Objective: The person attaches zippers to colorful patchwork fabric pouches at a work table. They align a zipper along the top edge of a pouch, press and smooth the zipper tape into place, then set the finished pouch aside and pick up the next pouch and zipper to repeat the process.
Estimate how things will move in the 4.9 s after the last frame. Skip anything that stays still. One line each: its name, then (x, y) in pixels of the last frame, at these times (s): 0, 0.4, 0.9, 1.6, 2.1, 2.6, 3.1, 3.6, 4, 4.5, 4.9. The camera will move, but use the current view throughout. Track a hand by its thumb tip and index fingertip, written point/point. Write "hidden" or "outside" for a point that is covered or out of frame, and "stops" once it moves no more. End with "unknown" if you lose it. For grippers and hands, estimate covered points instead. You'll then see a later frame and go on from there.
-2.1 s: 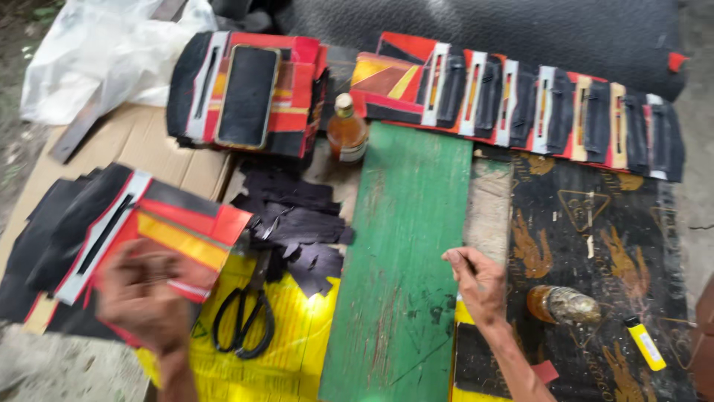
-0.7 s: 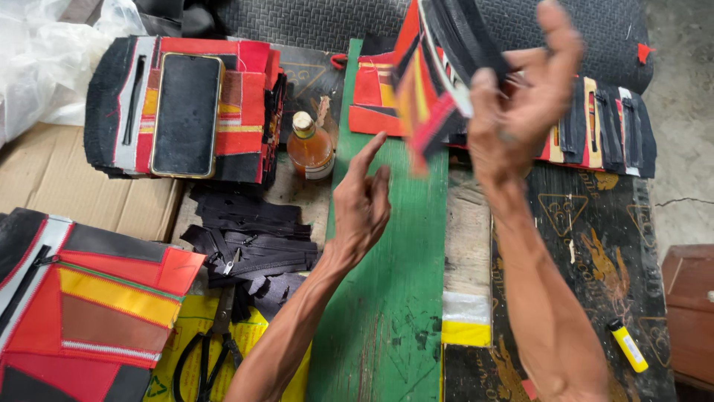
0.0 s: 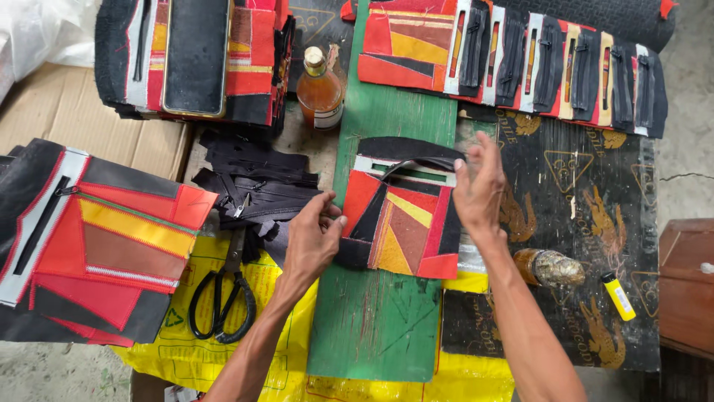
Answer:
patchwork pouch panel: (404, 210) (401, 209) (405, 172) (407, 167) (426, 123) stops
black zipper: (418, 168) (389, 180) (422, 251) (370, 251) (372, 234) (387, 230) (391, 207) (388, 211) (379, 227) (401, 235) (409, 235)
left hand: (342, 220)/(333, 196) (392, 274)/(395, 234) (368, 206)/(418, 229) (348, 246)/(349, 232) (351, 229)/(352, 216) (364, 221)/(360, 206) (406, 247)/(399, 230) (399, 247)/(394, 238) (381, 254)/(377, 249) (400, 231)/(390, 233) (401, 232)/(389, 234)
right hand: (458, 158)/(478, 128) (404, 161)/(392, 142) (455, 260)/(453, 233) (446, 197)/(477, 162) (456, 186)/(457, 178) (417, 238)/(415, 210) (415, 238)/(419, 205) (408, 240)/(416, 208) (404, 247)/(411, 205) (440, 235)/(444, 211) (423, 235)/(428, 221)

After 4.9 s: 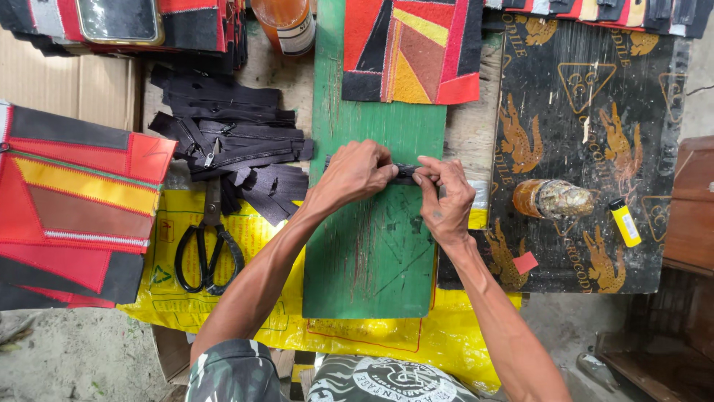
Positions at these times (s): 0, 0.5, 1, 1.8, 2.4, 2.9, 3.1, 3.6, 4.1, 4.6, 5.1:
patchwork pouch panel: (413, 40) (413, 40) (413, 40) (413, 40) (416, 21) (520, 35) (473, 176) (370, 263) (369, 257) (371, 254) (373, 206)
black zipper: (402, 173) (398, 173) (361, 171) (372, 175) stops
left hand: (395, 170)/(383, 173) (390, 169)/(380, 173) (323, 154)/(318, 149) (357, 175)/(356, 169) (357, 155)/(339, 173) (366, 132)/(374, 90) (374, 226)/(370, 209) (336, 249)/(336, 236) (335, 232)/(333, 218) (343, 247)/(328, 233) (342, 203)/(328, 186)
right hand: (419, 172)/(423, 156) (416, 177)/(424, 155) (401, 175)/(408, 150) (400, 178)/(404, 152) (468, 70)/(508, 40) (517, 149)/(610, 88) (528, 214)/(516, 154) (422, 241)/(423, 223) (430, 229)/(438, 207) (431, 228)/(435, 213) (434, 183)/(444, 166)

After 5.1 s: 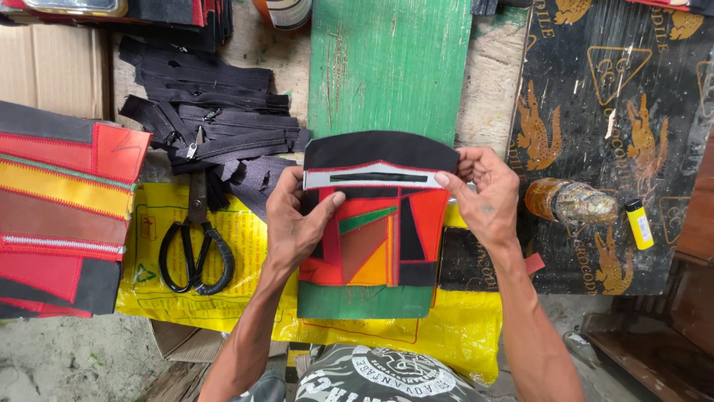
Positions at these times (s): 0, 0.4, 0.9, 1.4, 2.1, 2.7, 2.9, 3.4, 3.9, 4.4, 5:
patchwork pouch panel: (375, 210) (375, 208) (374, 208) (375, 208) (375, 208) (374, 207) (373, 208) (374, 207) (394, 207) (386, 201) (385, 202)
black zipper: (379, 178) (379, 178) (379, 178) (379, 178) (379, 178) (379, 178) (379, 178) (379, 178) (398, 162) (388, 163) (386, 163)
left hand: (340, 195)/(325, 176) (342, 191)/(328, 171) (342, 193)/(327, 173) (342, 193)/(326, 173) (341, 191)/(326, 173) (338, 188)/(324, 170) (339, 187)/(325, 169) (339, 186)/(326, 167) (332, 168)/(361, 161) (325, 166)/(336, 152) (321, 164)/(331, 150)
right hand: (439, 174)/(450, 156) (435, 170)/(447, 154) (435, 172)/(445, 154) (433, 170)/(445, 154) (431, 170)/(446, 150) (419, 177)/(424, 171) (417, 179)/(419, 171) (416, 178)/(416, 169) (433, 176)/(432, 163) (432, 176)/(421, 158) (435, 179)/(417, 161)

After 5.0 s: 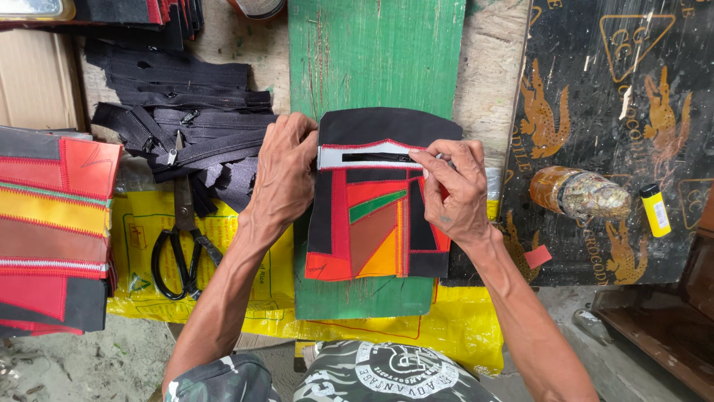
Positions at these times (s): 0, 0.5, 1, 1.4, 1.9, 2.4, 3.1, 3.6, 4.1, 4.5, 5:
left hand: (313, 159)/(323, 144) (310, 165)/(316, 150) (316, 155)/(314, 123) (315, 159)/(317, 116) (317, 159)/(317, 111) (316, 158)/(317, 110) (317, 156)/(318, 107) (318, 156)/(317, 107) (315, 156)/(317, 106) (315, 156)/(317, 105) (298, 152)/(310, 114)
right hand: (434, 170)/(413, 152) (407, 169)/(412, 155) (410, 171)/(406, 150) (409, 177)/(400, 156) (405, 179)/(382, 156) (406, 181)/(381, 156) (387, 175)/(361, 158) (362, 171)/(358, 151) (360, 172)/(352, 151) (359, 171)/(348, 150) (358, 168)/(346, 148)

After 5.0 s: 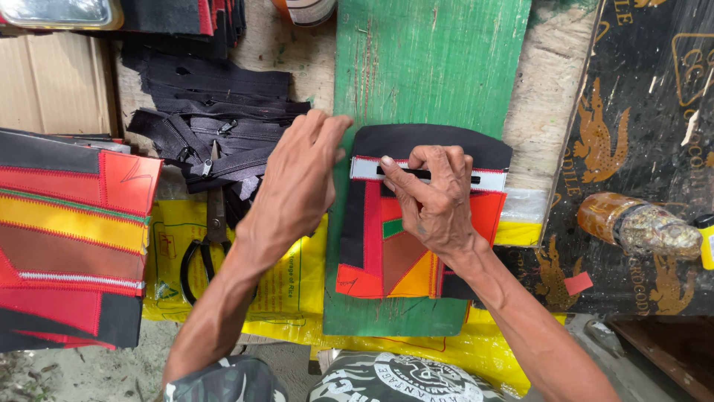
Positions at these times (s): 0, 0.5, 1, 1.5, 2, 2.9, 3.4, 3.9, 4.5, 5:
patchwork pouch panel: (421, 212) (417, 211) (414, 209) (400, 207) (401, 204) (402, 217) (439, 118) (419, 107) (434, 97) (421, 113)
black zipper: (419, 174) (410, 171) (425, 172) (394, 165) (401, 164) (410, 175) (417, 174) (404, 156) (429, 145) (408, 165)
left hand: (331, 161)/(347, 124) (361, 173)/(368, 167) (381, 179)/(388, 162) (405, 184)/(429, 158) (332, 172)/(347, 150) (357, 171)/(350, 133) (331, 183)/(340, 178) (433, 230)/(433, 186) (371, 183)/(387, 163) (428, 238)/(428, 196)
right hand: (391, 180)/(381, 160) (420, 177)/(414, 158) (481, 179)/(506, 142) (445, 169)/(436, 157) (454, 173)/(456, 158) (460, 179)/(481, 148) (509, 204)/(491, 193) (445, 215)/(439, 190) (492, 177)/(489, 169) (444, 216)/(439, 203)

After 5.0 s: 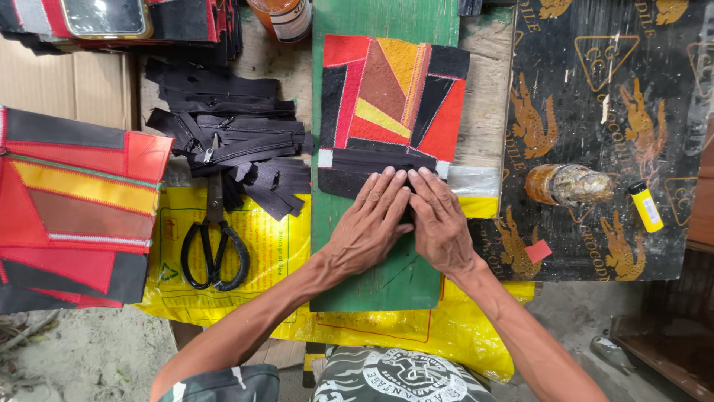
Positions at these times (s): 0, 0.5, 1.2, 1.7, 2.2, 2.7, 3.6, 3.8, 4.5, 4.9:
black zipper: (384, 162) (386, 166) (386, 166) (372, 166) (393, 169) stops
left hand: (407, 228)/(403, 189) (398, 229)/(386, 186) (373, 214)/(357, 180) (416, 224)/(409, 178) (381, 218)/(358, 171) (379, 178)/(369, 166) (387, 151)/(390, 142) (389, 152)/(391, 142) (396, 157)/(393, 147) (400, 158)/(385, 148)
right hand: (419, 206)/(412, 192) (430, 209)/(427, 190) (444, 198)/(449, 181) (430, 191)/(422, 166) (443, 194)/(440, 165) (445, 167)/(454, 150) (437, 162)/(446, 120) (435, 165)/(447, 120) (440, 157)/(451, 124) (418, 159)/(431, 134)

